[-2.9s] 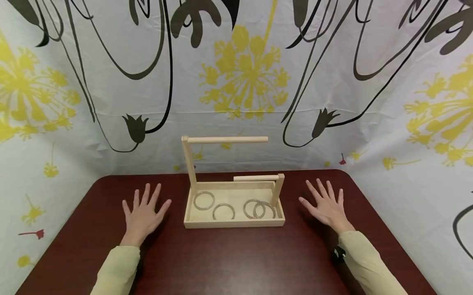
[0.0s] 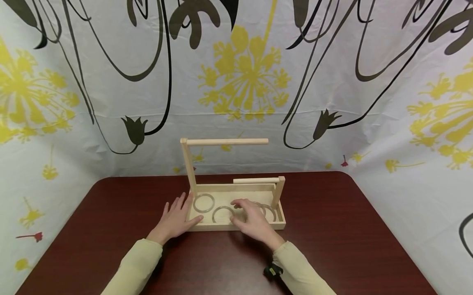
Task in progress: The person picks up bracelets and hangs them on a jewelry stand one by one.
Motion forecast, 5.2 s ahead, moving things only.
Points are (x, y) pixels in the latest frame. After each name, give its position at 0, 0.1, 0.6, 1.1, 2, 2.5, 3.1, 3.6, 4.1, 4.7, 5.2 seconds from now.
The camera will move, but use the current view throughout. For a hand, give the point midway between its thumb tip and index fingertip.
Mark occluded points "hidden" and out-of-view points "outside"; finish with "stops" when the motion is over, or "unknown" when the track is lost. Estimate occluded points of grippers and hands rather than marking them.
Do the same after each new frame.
translucent pale pink bracelet: (223, 216) (223, 216) (223, 216) (223, 215) (222, 212) (223, 211) (220, 211) (216, 209) (212, 207) (213, 200) (222, 191)
right hand: (235, 211) (233, 212) (225, 211) (222, 211) (221, 211) (222, 210) (219, 209) (215, 206) (210, 206) (211, 197) (220, 189)

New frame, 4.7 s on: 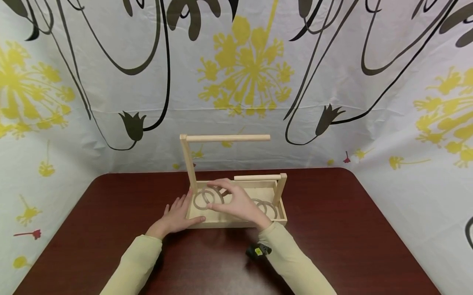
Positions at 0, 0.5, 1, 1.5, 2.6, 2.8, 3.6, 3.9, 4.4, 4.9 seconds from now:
translucent pale pink bracelet: (213, 197) (222, 189) (231, 183) (244, 177) (261, 163) (264, 160) (274, 147) (272, 143) (265, 142) (262, 143)
right hand: (212, 195) (221, 187) (232, 181) (243, 174) (261, 160) (264, 156) (275, 144) (274, 140) (266, 140) (264, 140)

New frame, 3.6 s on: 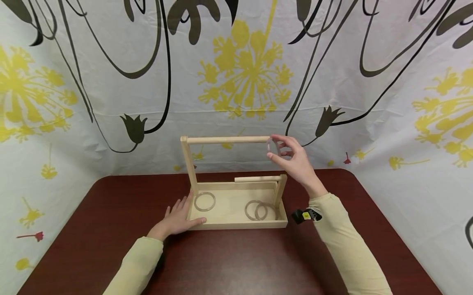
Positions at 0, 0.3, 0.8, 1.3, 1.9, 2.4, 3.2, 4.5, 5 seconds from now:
translucent pale pink bracelet: (273, 148) (272, 144) (265, 143) (262, 145) (259, 144) (255, 144) (244, 144) (227, 145) (219, 145)
right hand: (274, 145) (273, 142) (266, 141) (264, 142) (260, 141) (257, 142) (246, 142) (229, 144) (221, 144)

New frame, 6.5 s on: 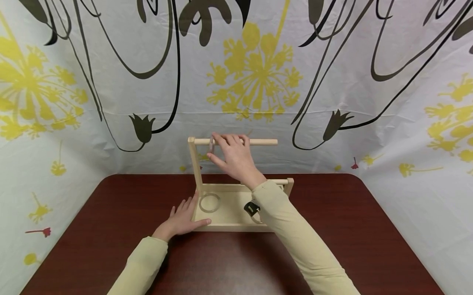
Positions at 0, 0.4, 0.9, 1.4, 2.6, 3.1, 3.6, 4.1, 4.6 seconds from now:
right hand: (214, 144) (214, 143) (218, 148) (222, 157) (214, 184) (213, 190) (213, 195) (213, 200) (211, 204)

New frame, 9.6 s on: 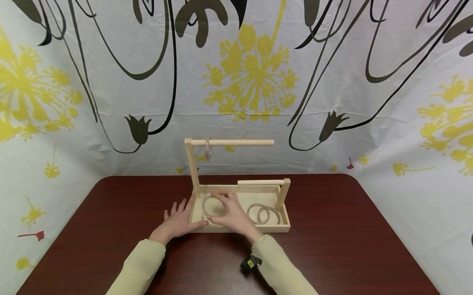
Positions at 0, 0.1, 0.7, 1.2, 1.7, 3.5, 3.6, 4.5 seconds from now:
translucent pale pink bracelet: (214, 206) (215, 207) (221, 204) (226, 202) (239, 192) (272, 166) (273, 165) (275, 153)
right hand: (213, 205) (215, 205) (221, 203) (226, 200) (239, 191) (274, 164) (275, 163) (277, 152)

